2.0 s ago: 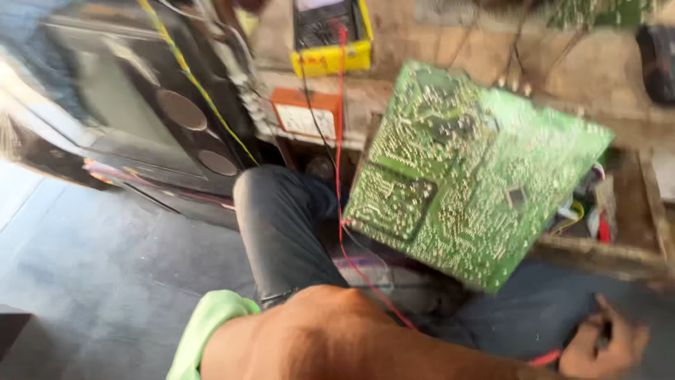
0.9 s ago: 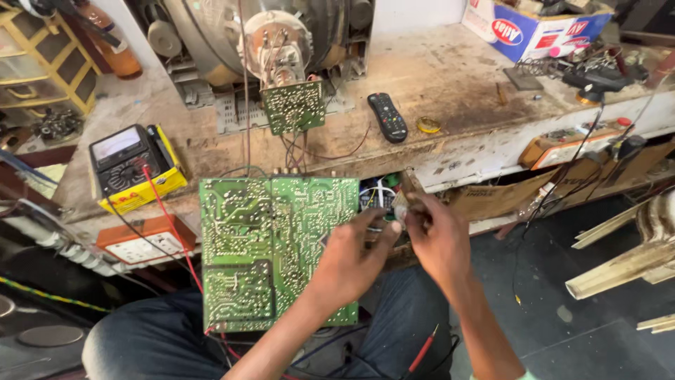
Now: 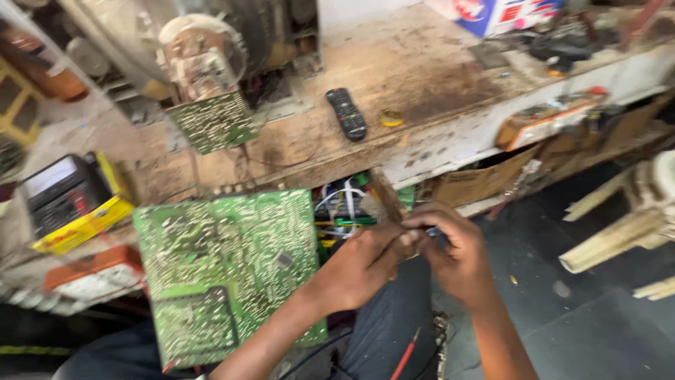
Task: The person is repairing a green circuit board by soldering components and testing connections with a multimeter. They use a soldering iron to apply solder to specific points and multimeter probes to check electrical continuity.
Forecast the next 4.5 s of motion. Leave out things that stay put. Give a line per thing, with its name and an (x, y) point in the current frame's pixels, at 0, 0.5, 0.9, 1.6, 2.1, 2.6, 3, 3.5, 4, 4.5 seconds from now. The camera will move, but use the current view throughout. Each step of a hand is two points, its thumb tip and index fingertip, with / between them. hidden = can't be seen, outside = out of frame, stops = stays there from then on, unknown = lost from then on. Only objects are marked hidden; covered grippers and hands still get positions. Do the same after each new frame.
black-handled soldering iron: (552, 44) (552, 44) (552, 44) (552, 44) (552, 44) (569, 36) (489, 108) (438, 100) stops
small blue solder wire spool: hidden (410, 265) (376, 156) (369, 91) hidden hidden hidden hidden hidden hidden
left hand: (406, 242)/(406, 249) (422, 230)/(420, 264) (392, 161)/(393, 163) (383, 97)/(380, 99) (377, 113)/(368, 101) (378, 114)/(368, 103) (377, 112)/(364, 98) (374, 110)/(365, 98) stops
right hand: (413, 235)/(410, 222) (439, 221)/(434, 218) (417, 157)/(418, 156) (405, 105)/(410, 86) (498, 89)/(521, 83) (580, 54)/(590, 51) (505, 118)/(502, 121) (449, 108)/(447, 115) (447, 106)/(445, 112) (435, 112)/(442, 105)

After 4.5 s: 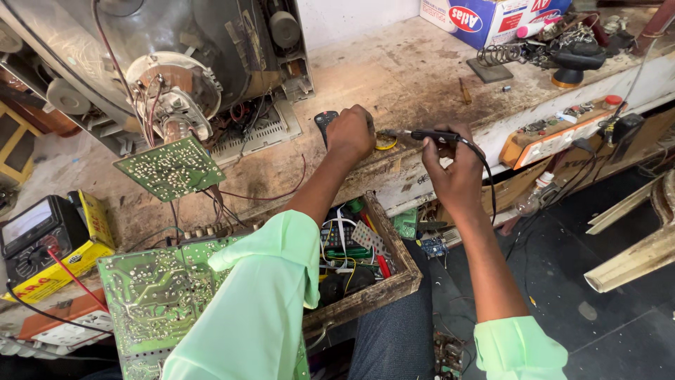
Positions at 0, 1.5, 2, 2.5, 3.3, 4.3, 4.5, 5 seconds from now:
black-handled soldering iron: (422, 135) (399, 277) outside outside outside outside outside outside
small blue solder wire spool: hidden (215, 346) (228, 349) (232, 311) hidden hidden hidden hidden
left hand: (369, 130)/(365, 125) (232, 329)/(231, 322) (241, 329)/(239, 325) (238, 291)/(237, 290) (240, 282)/(241, 284) stops
right hand: (431, 139)/(438, 131) (486, 231)/(476, 246) (472, 289)/(460, 277) (373, 329)/(391, 295) (338, 310)/(353, 287) (321, 273)/(323, 255) (315, 272)/(317, 253) (322, 255)/(327, 238)

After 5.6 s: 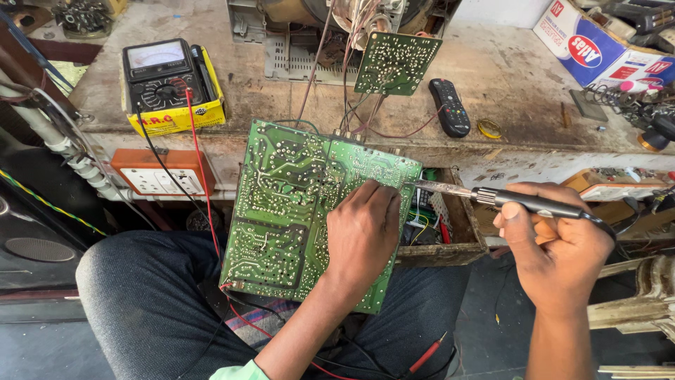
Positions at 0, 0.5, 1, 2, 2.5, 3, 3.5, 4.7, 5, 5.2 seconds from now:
black-handled soldering iron: (494, 197) (493, 200) (497, 206) (543, 205) (534, 178) (553, 195) (503, 234) (503, 237) (501, 234) (503, 208)
small blue solder wire spool: hidden hidden (380, 203) (428, 175) (431, 108) hidden hidden hidden hidden hidden
left hand: (395, 197)/(392, 199) (393, 195)/(389, 197) (392, 190)/(390, 191) (443, 168)/(439, 167) (451, 108)/(442, 107) (444, 162)/(443, 154) (400, 196)/(404, 192) (403, 193)/(400, 192) stops
right hand: (510, 206)/(516, 195) (508, 209)/(512, 198) (501, 216)/(509, 198) (558, 218)/(569, 204) (536, 185)/(540, 173) (569, 208)/(567, 199) (513, 245)/(521, 228) (511, 247)/(520, 230) (511, 242)/(518, 225) (515, 221)/(519, 201)

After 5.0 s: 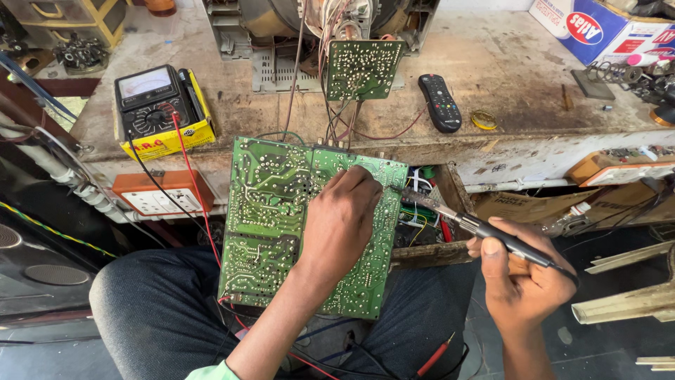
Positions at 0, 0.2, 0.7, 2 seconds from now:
black-handled soldering iron: (481, 229) (480, 203) (471, 187) hidden
left hand: (376, 195)/(375, 193) (375, 196)/(375, 193) (373, 198)/(374, 192) (23, 102)/(6, 84)
right hand: (491, 237)/(498, 219) (492, 215)/(495, 195) (478, 202)/(483, 179) (649, 110)/(644, 123)

